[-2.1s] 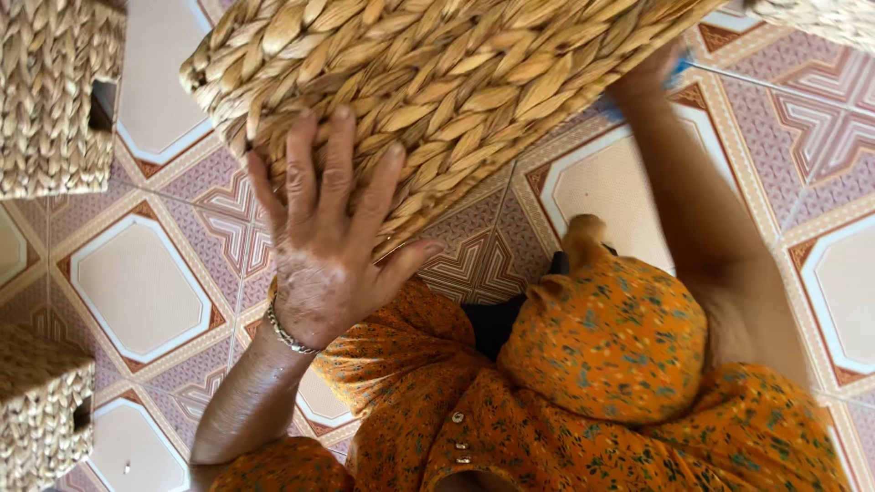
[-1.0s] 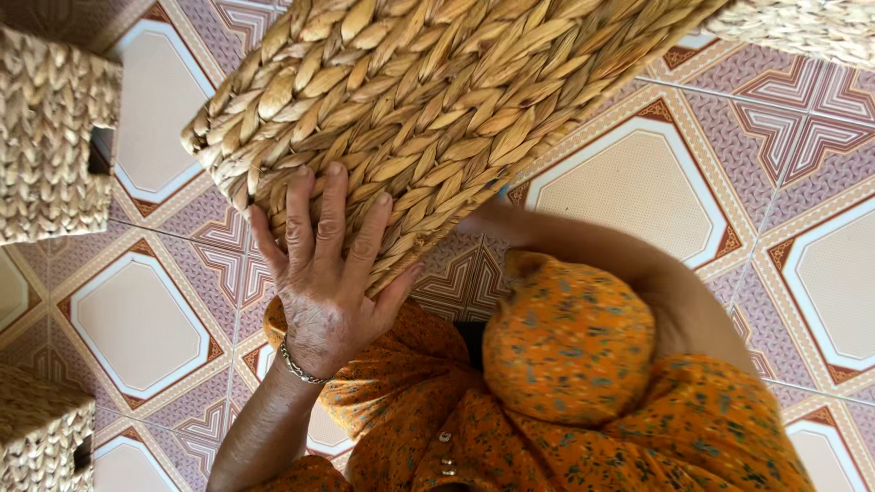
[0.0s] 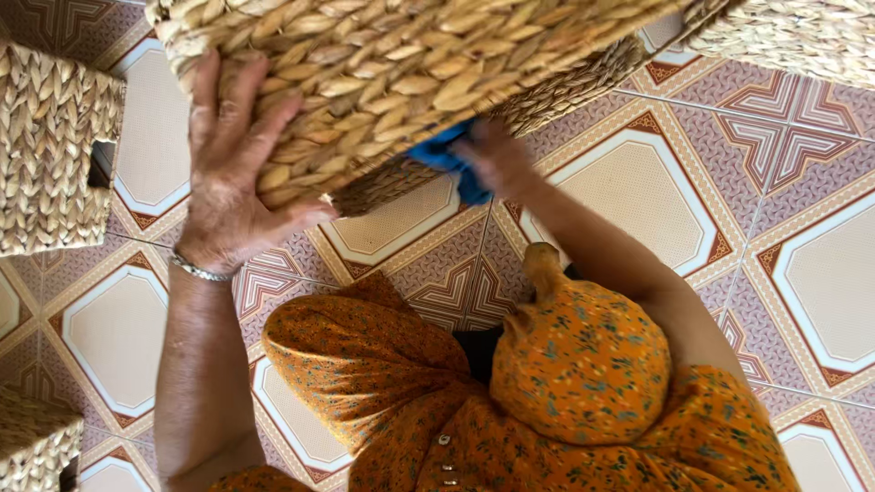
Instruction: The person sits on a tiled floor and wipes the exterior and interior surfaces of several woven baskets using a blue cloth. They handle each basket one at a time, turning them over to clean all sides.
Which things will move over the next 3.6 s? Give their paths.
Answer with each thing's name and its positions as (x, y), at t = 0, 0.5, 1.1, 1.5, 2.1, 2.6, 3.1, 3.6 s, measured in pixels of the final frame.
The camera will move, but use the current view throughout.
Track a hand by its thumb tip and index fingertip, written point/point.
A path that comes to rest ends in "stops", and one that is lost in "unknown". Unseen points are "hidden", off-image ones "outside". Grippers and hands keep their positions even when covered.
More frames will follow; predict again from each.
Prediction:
woven rectangular basket: (410, 75) (430, 57) (453, 55) (450, 53) (452, 47) (431, 65) (441, 53) (464, 42)
blue cloth: (451, 157) (706, 92) (439, 32) (387, 45) (313, 117) outside (671, 6) (645, 82)
left hand: (328, 204)/(294, 107) (275, 117)/(149, 67) (269, 112)/(229, 81) (278, 115)/(227, 82) (276, 123)/(244, 89) (259, 121)/(217, 89) (367, 99)/(323, 41) (510, 83)/outside
right hand: (468, 157)/(454, 149) (744, 99)/(758, 72) (397, 121)/(393, 100) (441, 91)/(436, 82) (343, 210)/(325, 186) outside outside (654, 72)/(663, 57)

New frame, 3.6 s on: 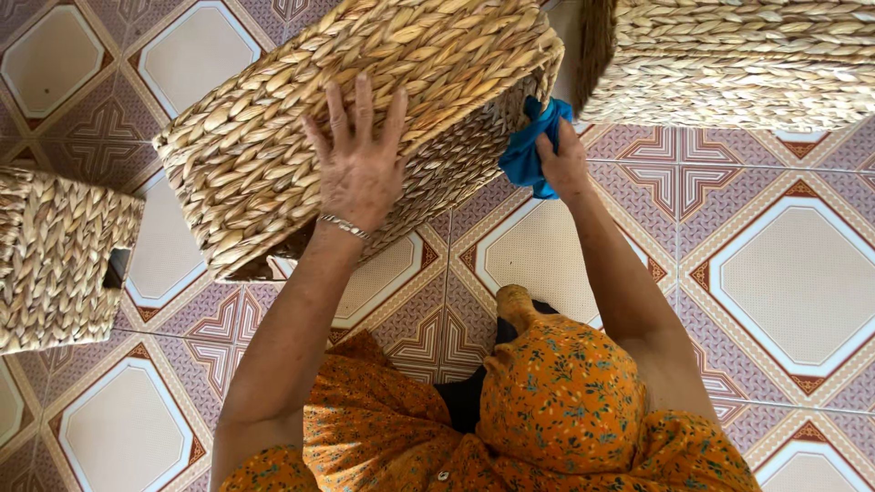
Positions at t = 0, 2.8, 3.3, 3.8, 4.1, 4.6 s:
woven rectangular basket: (366, 130) (139, 223) (93, 211) (129, 225) (109, 219) (131, 244)
blue cloth: (535, 145) hidden (131, 331) outside (125, 327) outside
left hand: (405, 161)/(399, 91) outside/(66, 230) outside/(3, 250) outside/(4, 245) outside outside

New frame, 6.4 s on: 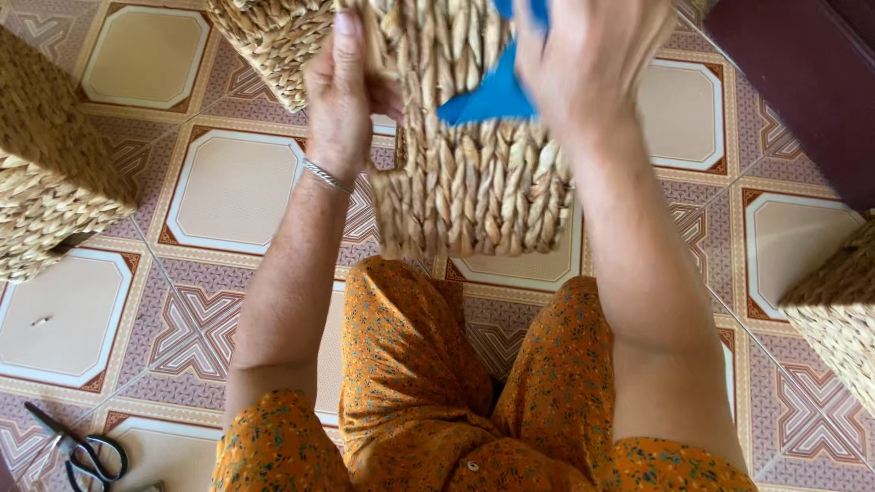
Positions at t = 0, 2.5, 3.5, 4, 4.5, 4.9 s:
woven rectangular basket: (472, 123) (476, 135) (443, 85) (409, 104) (399, 105) (434, 106)
blue cloth: (495, 82) (408, 57) (489, 155) (502, 86) (471, 235) (519, 253)
left hand: (342, 18)/(385, 44) (349, 50)/(380, 53) (299, 24)/(350, 48) (294, 37)/(330, 57) (267, 70)/(292, 115) (292, 62)/(339, 64)
right hand: (515, 20)/outside (424, 26)/(433, 5) (494, 200)/(505, 166) (538, 72)/(577, 36) (484, 248)/(501, 213) (533, 262)/(560, 214)

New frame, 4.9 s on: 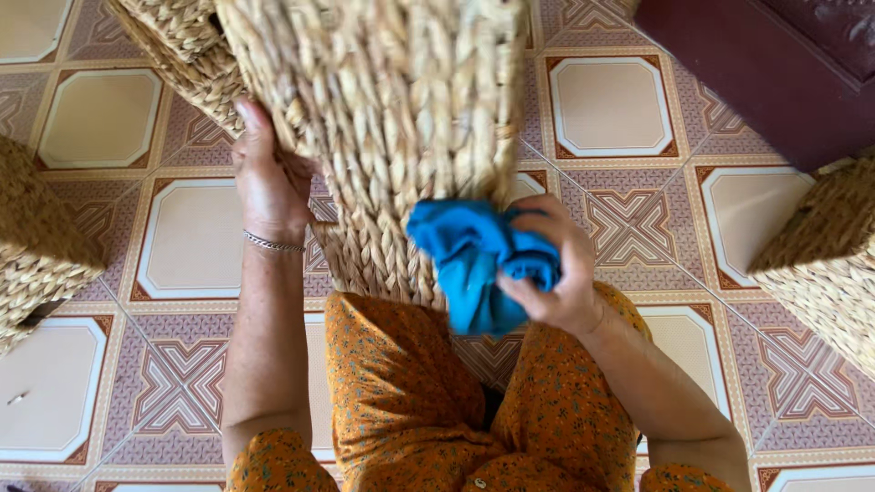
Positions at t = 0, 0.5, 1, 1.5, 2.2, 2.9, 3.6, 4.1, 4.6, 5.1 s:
woven rectangular basket: (383, 130) (500, 129) (442, 113) (424, 107) (425, 122) (413, 122) (408, 127) (434, 123) (399, 117) (396, 75)
blue cloth: (479, 260) (396, 245) (549, 128) (371, 182) (451, 144) (493, 151) (484, 154) (381, 191) (531, 128) (343, 108)
left hand: (243, 102)/(290, 98) (344, 164)/(372, 156) (365, 208)/(351, 195) (351, 205)/(308, 168) (328, 192)/(312, 174) (329, 189)/(309, 169) (319, 195)/(299, 174) (329, 199)/(310, 174) stops
right hand: (493, 267)/(511, 219) (397, 230)/(401, 183) (536, 148)/(555, 92) (376, 239)/(361, 206) (413, 208)/(414, 188) (531, 181)/(536, 155) (544, 178)/(528, 167) (354, 254)/(335, 228) (555, 166)/(554, 145) (312, 158)/(301, 139)

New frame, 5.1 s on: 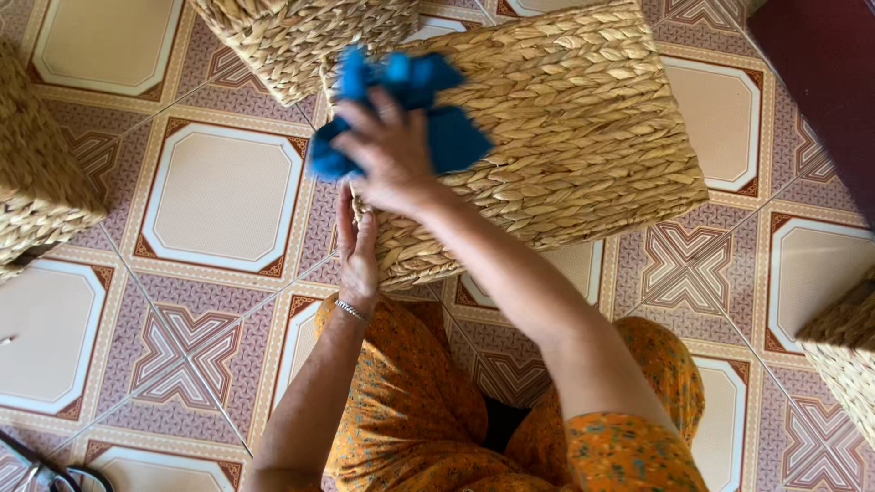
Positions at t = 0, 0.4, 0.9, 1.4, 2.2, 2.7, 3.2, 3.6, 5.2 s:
woven rectangular basket: (520, 144) (501, 136) (513, 151) (502, 182) (545, 207) stops
blue cloth: (399, 116) (534, 26) (422, 201) (650, 174) (564, 218) (554, 170) (608, 171) (478, 193) (443, 123)
left hand: (368, 215)/(344, 184) (366, 213)/(343, 180) (363, 214)/(343, 186) (360, 223)/(335, 191) (497, 272)/(452, 169) (395, 91)/(385, 69) (415, 220)/(406, 203) (442, 327)/(430, 313) (330, 121)/(289, 76)
right hand: (355, 169)/(347, 150) (560, 77)/(546, 44) (426, 245)/(407, 229) (665, 215)/(674, 184) (556, 170)/(584, 137) unknown

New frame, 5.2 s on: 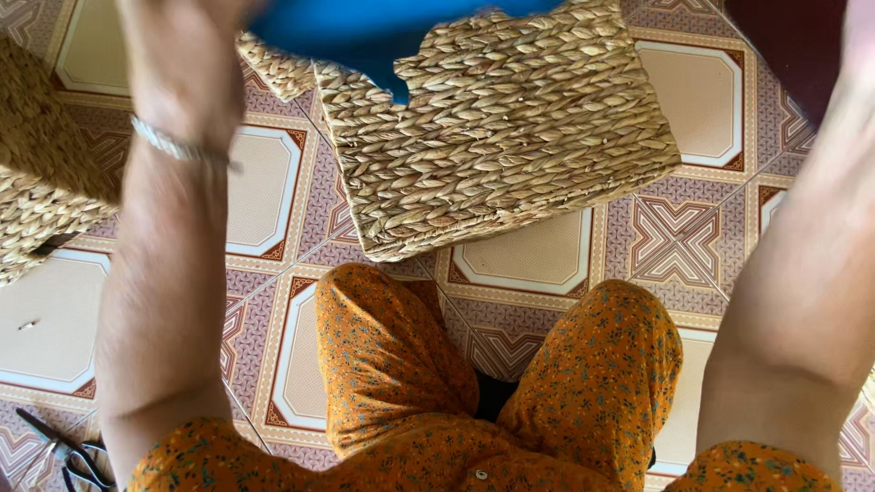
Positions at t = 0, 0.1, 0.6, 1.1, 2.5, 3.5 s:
blue cloth: (383, 27) (550, 88) (499, 139) (478, 114) (513, 139) (467, 166)
left hand: (295, 26)/outside (323, 113)/(294, 76) (332, 142)/(328, 126) (406, 201)/(402, 141) (400, 179)/(400, 158) (410, 196)/(409, 176)
right hand: (817, 26)/outside (781, 101)/(799, 65) (681, 84)/(703, 43) (553, 192)/(548, 129) (627, 120)/(652, 112) (520, 163)/(546, 160)

